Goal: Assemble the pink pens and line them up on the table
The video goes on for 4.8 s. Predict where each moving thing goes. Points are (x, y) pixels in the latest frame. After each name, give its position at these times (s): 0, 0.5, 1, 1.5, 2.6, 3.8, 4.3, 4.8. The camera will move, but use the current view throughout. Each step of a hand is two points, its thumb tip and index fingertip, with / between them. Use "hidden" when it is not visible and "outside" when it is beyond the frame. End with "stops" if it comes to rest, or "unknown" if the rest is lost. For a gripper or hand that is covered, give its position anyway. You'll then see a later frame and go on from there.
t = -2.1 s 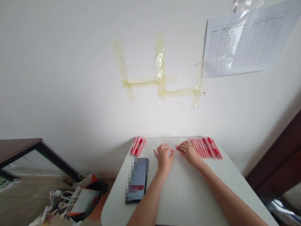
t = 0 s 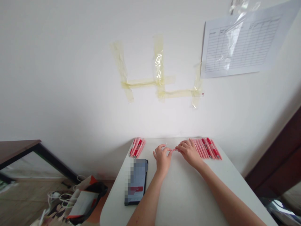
pink pen: (166, 148) (165, 148) (165, 149) (165, 149) (170, 149) (172, 150) stops
pink pen upper barrel: (175, 149) (175, 148) (177, 145) (177, 145) (181, 145) hidden hidden hidden
left hand: (171, 152)/(171, 151) (170, 152)/(171, 149) (165, 154)/(166, 151) (163, 152)/(163, 153) (166, 151)/(167, 151) (170, 152)/(170, 152) stops
right hand: (179, 149)/(175, 149) (178, 149)/(175, 148) (179, 147)/(177, 145) (180, 147)/(178, 146) (184, 145)/(181, 144) (180, 148)/(177, 148) stops

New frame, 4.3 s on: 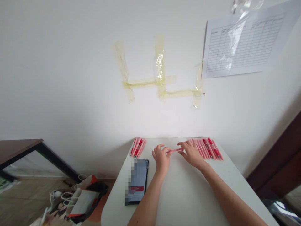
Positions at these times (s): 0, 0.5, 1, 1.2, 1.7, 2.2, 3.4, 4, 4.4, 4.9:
right hand: (180, 150)/(177, 147) (180, 150)/(179, 148) (180, 149)/(180, 149) (180, 149)/(179, 147) (181, 148)/(180, 146) (181, 148)/(180, 147) (183, 147)/(181, 146) (183, 147)/(182, 146) (182, 146)/(182, 147) (183, 145)/(184, 143)

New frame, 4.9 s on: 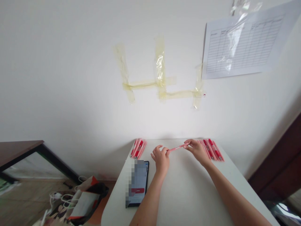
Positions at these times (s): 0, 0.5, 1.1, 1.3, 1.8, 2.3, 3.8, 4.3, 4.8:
pink pen: (178, 148) (187, 145) (193, 148) (193, 148) (192, 148) (192, 149) (207, 143) (207, 144) (207, 146)
left hand: (168, 152)/(169, 151) (174, 155)/(174, 152) (175, 160)/(175, 153) stops
right hand: (183, 146)/(185, 144) (194, 138)/(193, 139) (200, 136)/(198, 141) (200, 137)/(200, 142) (199, 139)/(200, 143) (198, 138)/(200, 143) (207, 144)/(206, 145) (209, 146)/(207, 144) (197, 143)/(196, 139)

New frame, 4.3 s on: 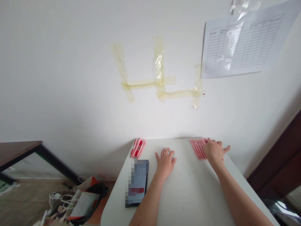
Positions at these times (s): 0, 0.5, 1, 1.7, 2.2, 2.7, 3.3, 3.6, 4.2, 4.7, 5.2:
pink pen: (206, 143) (207, 146) (208, 149) stops
pink pen: (141, 149) (141, 149) (141, 149) (141, 149) (144, 145) (148, 142) (172, 152) stops
left hand: (175, 159)/(174, 153) (175, 159)/(175, 153) (173, 159)/(172, 153) (138, 147)/(138, 145) (140, 146)/(141, 145) (146, 147)/(146, 146) (166, 155)/(168, 155) stops
right hand: (209, 145)/(206, 144) (197, 142)/(195, 138) (180, 152)/(176, 150) (180, 152)/(176, 150) (180, 152)/(176, 149) (180, 152)/(176, 149) (180, 152)/(175, 148) (180, 152)/(177, 152) (181, 150)/(178, 149) (182, 149)/(179, 151) (181, 150)/(178, 146)

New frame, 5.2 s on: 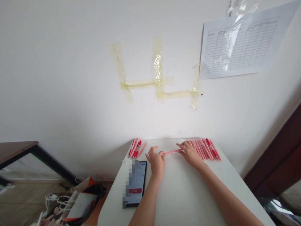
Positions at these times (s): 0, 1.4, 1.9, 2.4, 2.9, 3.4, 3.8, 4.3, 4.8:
right hand: (179, 150)/(176, 146) (179, 152)/(176, 150) (178, 153)/(176, 150) (178, 153)/(176, 150) (178, 153)/(176, 151) (178, 153)/(176, 152) (178, 152)/(176, 150) (178, 154)/(175, 151) (179, 151)/(178, 150)

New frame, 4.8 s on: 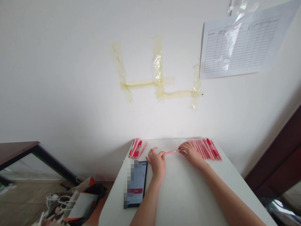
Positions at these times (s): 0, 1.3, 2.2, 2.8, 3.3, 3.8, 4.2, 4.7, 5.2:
pink pen: (170, 153) (165, 151) (166, 151) (164, 151) stops
pink pen upper barrel: (181, 150) (182, 147) (180, 148) (180, 148) (180, 148) (180, 149) (180, 148) (177, 154) (176, 155)
left hand: (162, 155)/(165, 155) (163, 156)/(162, 157) (164, 157)/(163, 156) (162, 155)/(162, 157) (164, 156)/(162, 157) (163, 156)/(162, 157) (163, 156)/(162, 157) (171, 160)/(171, 158) (171, 159)/(172, 158)

